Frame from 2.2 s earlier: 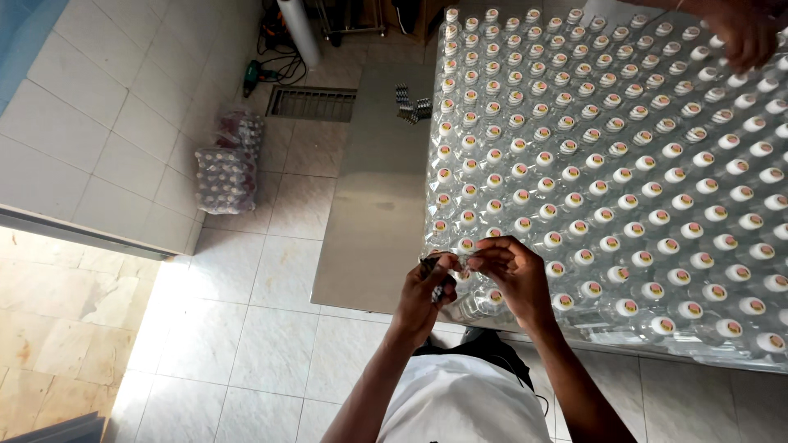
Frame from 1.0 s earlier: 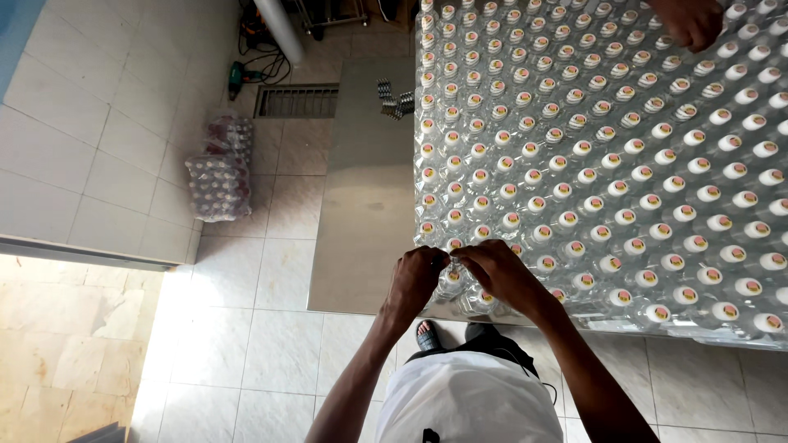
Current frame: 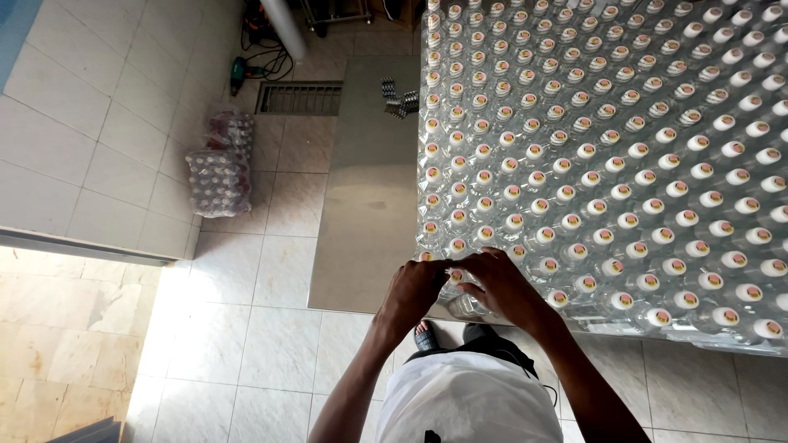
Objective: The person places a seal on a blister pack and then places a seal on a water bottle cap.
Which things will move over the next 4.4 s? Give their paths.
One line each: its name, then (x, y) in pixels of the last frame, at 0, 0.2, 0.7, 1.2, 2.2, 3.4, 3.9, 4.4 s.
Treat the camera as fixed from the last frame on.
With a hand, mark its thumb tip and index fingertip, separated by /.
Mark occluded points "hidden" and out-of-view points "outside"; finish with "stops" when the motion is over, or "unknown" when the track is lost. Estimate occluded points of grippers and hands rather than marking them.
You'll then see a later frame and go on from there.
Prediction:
bunch of black-and-white printed seals: hidden hidden (420, 281) (470, 280) (565, 295) hidden hidden (524, 337)
clear printed cap seal: hidden hidden hidden (481, 272) (614, 292) (569, 298) (564, 302) (566, 304)
left hand: (445, 275)/(451, 266) (438, 271)/(439, 262) (408, 253)/(425, 248) (461, 256)/(478, 251) (591, 290)/(591, 293) (566, 298)/(558, 291) (550, 312)/(541, 302) (545, 318)/(547, 313)
right hand: (456, 288)/(452, 268) (456, 288)/(450, 268) (435, 284)/(439, 268) (478, 279)/(485, 267) (630, 305)/(636, 298) (583, 305)/(576, 300) (566, 312)/(555, 301) (567, 321)/(546, 291)

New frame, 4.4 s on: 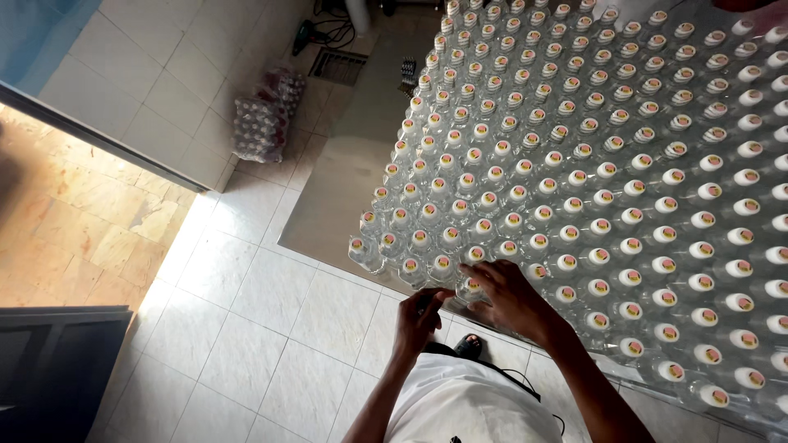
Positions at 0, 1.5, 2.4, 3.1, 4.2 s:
bunch of black-and-white printed seals: (422, 304) (473, 296) (498, 275) (420, 268) (430, 246)
clear printed cap seal: hidden (485, 273) (524, 265) (450, 267) (442, 248)
left hand: (445, 292)/(453, 291) (477, 263)/(494, 271) (517, 265)/(526, 272) (444, 265)/(447, 271) (439, 252)/(442, 250)
right hand: (469, 303)/(460, 271) (485, 286)/(492, 275) (534, 272)/(538, 262) (455, 270)/(455, 267) (448, 252)/(439, 243)

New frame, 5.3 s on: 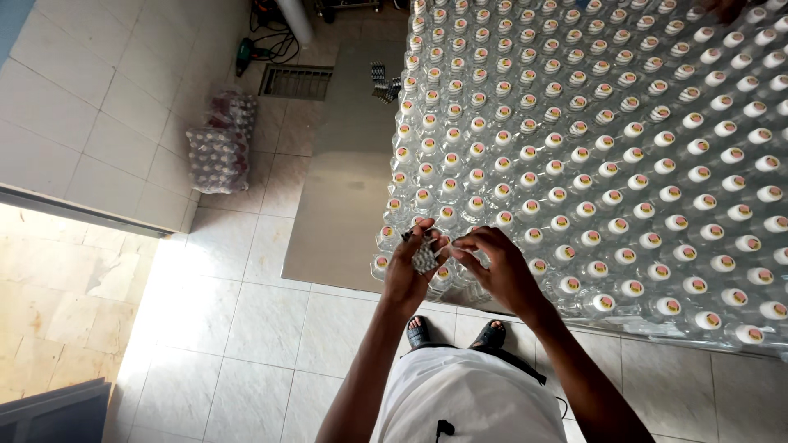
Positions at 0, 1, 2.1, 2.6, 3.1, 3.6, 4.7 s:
bunch of black-and-white printed seals: (422, 253) (419, 243) hidden hidden (399, 234) (416, 230) (411, 203)
clear printed cap seal: hidden hidden hidden hidden hidden (421, 217) (434, 199)
left hand: (418, 229)/(434, 221) (435, 226)/(445, 231) (439, 230)/(441, 230) (431, 223)/(431, 222) (386, 207)/(402, 199) (399, 204)/(415, 195) (430, 196)/(434, 197)
right hand: (453, 256)/(451, 243) (442, 237)/(444, 229) (451, 232)/(453, 231) (448, 252)/(439, 230) (439, 242)/(434, 224) (421, 225)/(424, 216) (436, 202)/(439, 193)

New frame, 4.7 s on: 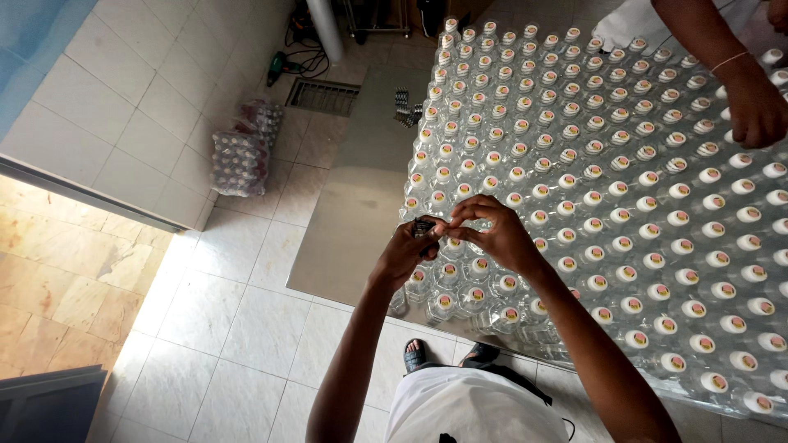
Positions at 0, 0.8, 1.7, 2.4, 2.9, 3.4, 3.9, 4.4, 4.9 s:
bunch of black-and-white printed seals: (424, 231) (399, 230) (402, 228) (418, 240) (388, 238) (413, 250) (413, 256) (424, 240) (434, 222)
clear printed cap seal: (446, 230) (428, 231) (432, 230) (425, 243) (426, 249) hidden hidden hidden hidden
clear printed cap seal: hidden hidden hidden hidden hidden hidden (419, 242) (449, 236) (463, 229)
left hand: (443, 227)/(447, 228) (423, 232)/(423, 225) (427, 232)/(426, 223) (421, 246)/(421, 245) (388, 212)/(399, 208) (402, 222)/(416, 217) (403, 228)/(418, 225) (443, 231)/(449, 233) (459, 227)/(456, 220)
right hand: (448, 234)/(451, 225) (433, 241)/(433, 239) (436, 239)/(438, 238) (430, 257)/(430, 250) (427, 262)/(422, 241) (414, 247)/(422, 237) (419, 245)/(421, 239) (448, 241)/(451, 225) (467, 234)/(472, 227)

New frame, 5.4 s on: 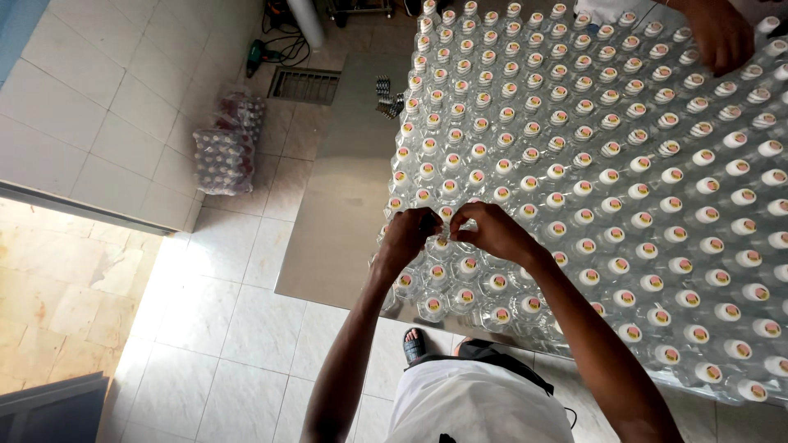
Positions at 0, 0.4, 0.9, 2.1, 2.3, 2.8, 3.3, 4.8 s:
bunch of black-and-white printed seals: hidden hidden hidden (416, 253) (417, 256) (430, 262) (475, 281) hidden
clear printed cap seal: hidden hidden hidden (417, 238) (418, 241) (452, 253) (508, 285) (577, 325)
left hand: (437, 228)/(439, 225) (436, 233)/(440, 230) (431, 238)/(432, 226) (398, 233)/(413, 231) (402, 237)/(414, 234) (449, 255)/(455, 254) (499, 280)/(504, 279) (563, 330)/(566, 315)
right hand: (453, 237)/(456, 232) (449, 238)/(452, 231) (447, 252)/(444, 236) (420, 244)/(420, 238) (421, 249)/(422, 240) (452, 260)/(455, 241) (510, 297)/(513, 288) (581, 338)/(577, 316)

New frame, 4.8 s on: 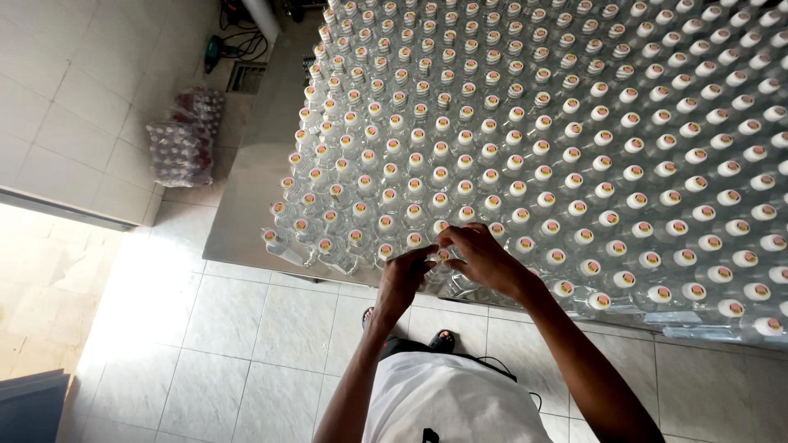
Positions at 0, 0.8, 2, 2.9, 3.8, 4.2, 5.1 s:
bunch of black-and-white printed seals: hidden (410, 277) (395, 247) (384, 217) (392, 224) (381, 227) (351, 235)
clear printed cap seal: hidden hidden (403, 231) (413, 217) (408, 232) (411, 236) (410, 247)
left hand: (433, 262)/(437, 249) (398, 248)/(411, 243) (393, 222)/(405, 225) (410, 220)/(408, 218) (404, 235)/(407, 233) (398, 234)/(398, 236) (351, 205)/(366, 203)
right hand: (445, 267)/(440, 246) (417, 271)/(422, 260) (405, 239)/(408, 224) (418, 229)/(418, 225) (417, 244)/(416, 240) (417, 250)/(404, 229) (405, 244)/(398, 224)

